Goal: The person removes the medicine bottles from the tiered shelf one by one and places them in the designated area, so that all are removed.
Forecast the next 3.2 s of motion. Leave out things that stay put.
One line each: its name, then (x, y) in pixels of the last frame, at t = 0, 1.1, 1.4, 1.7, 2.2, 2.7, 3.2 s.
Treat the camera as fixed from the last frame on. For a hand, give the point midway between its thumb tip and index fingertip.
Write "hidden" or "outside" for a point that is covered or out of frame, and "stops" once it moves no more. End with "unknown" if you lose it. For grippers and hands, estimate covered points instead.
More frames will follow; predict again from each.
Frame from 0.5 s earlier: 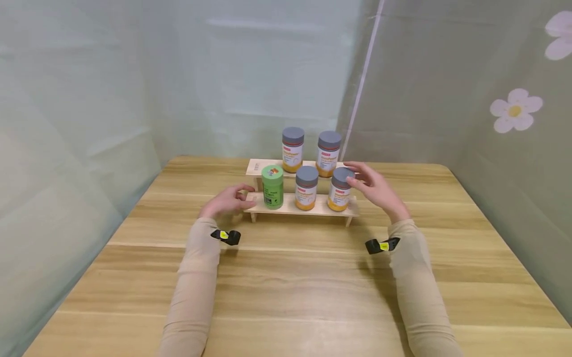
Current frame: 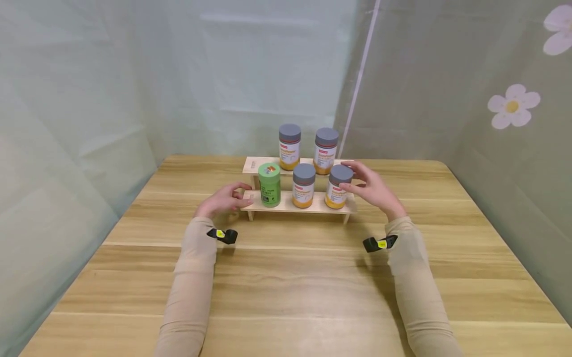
right hand: (331, 174) (342, 168) (339, 169) (337, 171) (336, 171) (338, 162) (330, 145)

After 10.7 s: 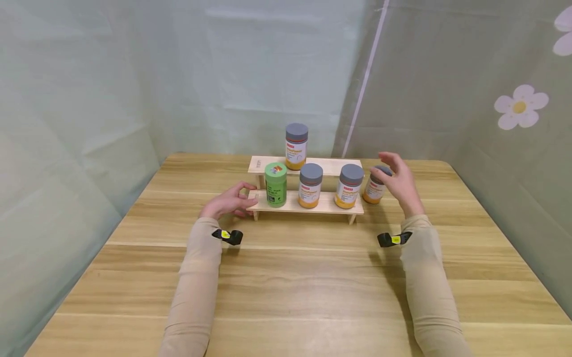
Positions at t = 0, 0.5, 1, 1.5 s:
right hand: (366, 160) (355, 159) (338, 155) (328, 145)

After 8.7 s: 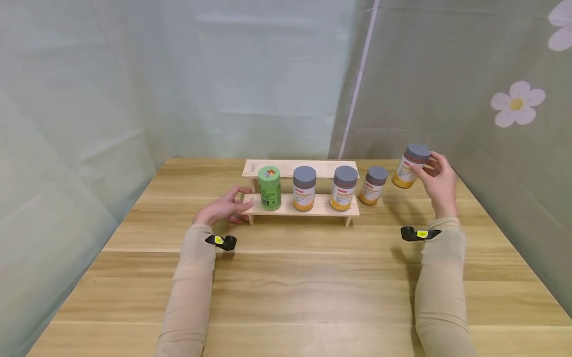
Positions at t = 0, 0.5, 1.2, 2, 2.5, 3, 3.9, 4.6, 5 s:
gray-capped medicine bottle with white and orange label: (410, 166) (407, 177) (402, 187) stops
right hand: (410, 157) (406, 169) (401, 179) (399, 181) (400, 172) (403, 163) (382, 160) (360, 164) (360, 161)

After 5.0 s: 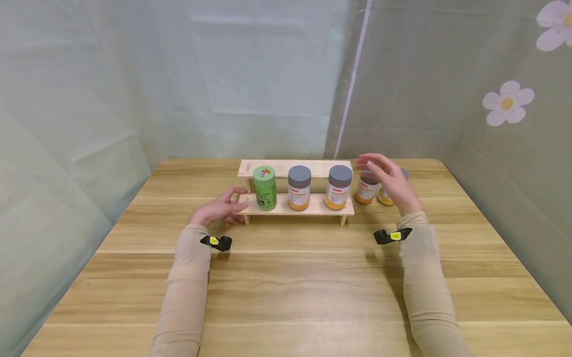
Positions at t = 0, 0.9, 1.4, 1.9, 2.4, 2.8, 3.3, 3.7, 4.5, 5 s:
gray-capped medicine bottle with white and orange label: (338, 187) (338, 187) (338, 188) (338, 188) (340, 189) (348, 188) (359, 187) (372, 182) (399, 178) (418, 179)
right hand: (354, 160) (338, 166) (329, 172) (327, 173) (331, 172) (341, 171) (353, 170) (366, 166) (394, 162) (412, 163)

